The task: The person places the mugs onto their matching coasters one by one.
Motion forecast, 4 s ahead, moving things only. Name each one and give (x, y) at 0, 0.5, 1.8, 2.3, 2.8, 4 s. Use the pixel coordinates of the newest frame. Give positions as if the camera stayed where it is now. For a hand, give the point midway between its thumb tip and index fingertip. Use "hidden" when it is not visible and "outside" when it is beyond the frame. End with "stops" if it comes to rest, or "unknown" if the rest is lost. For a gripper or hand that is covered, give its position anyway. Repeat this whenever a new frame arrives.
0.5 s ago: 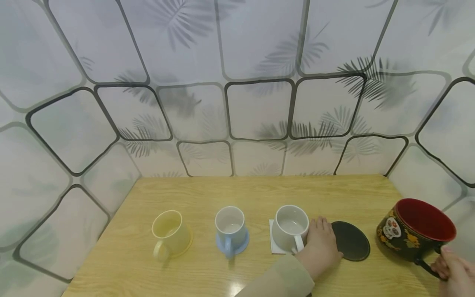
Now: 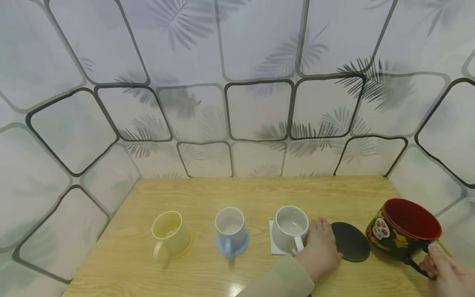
large black skull-patterned mug with red interior: (402, 230) (392, 228) (374, 227) (368, 227) (363, 227) (360, 227)
right hand: (431, 254) (417, 249) (392, 243) (387, 243) (381, 244) (377, 247)

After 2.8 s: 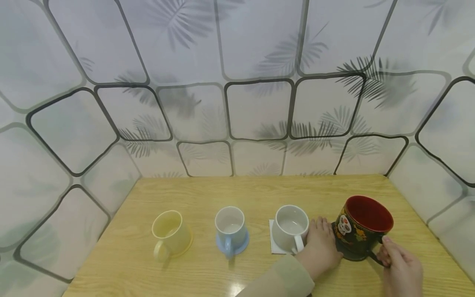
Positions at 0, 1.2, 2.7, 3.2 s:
right hand: (381, 243) (378, 246) (372, 246) (370, 247)

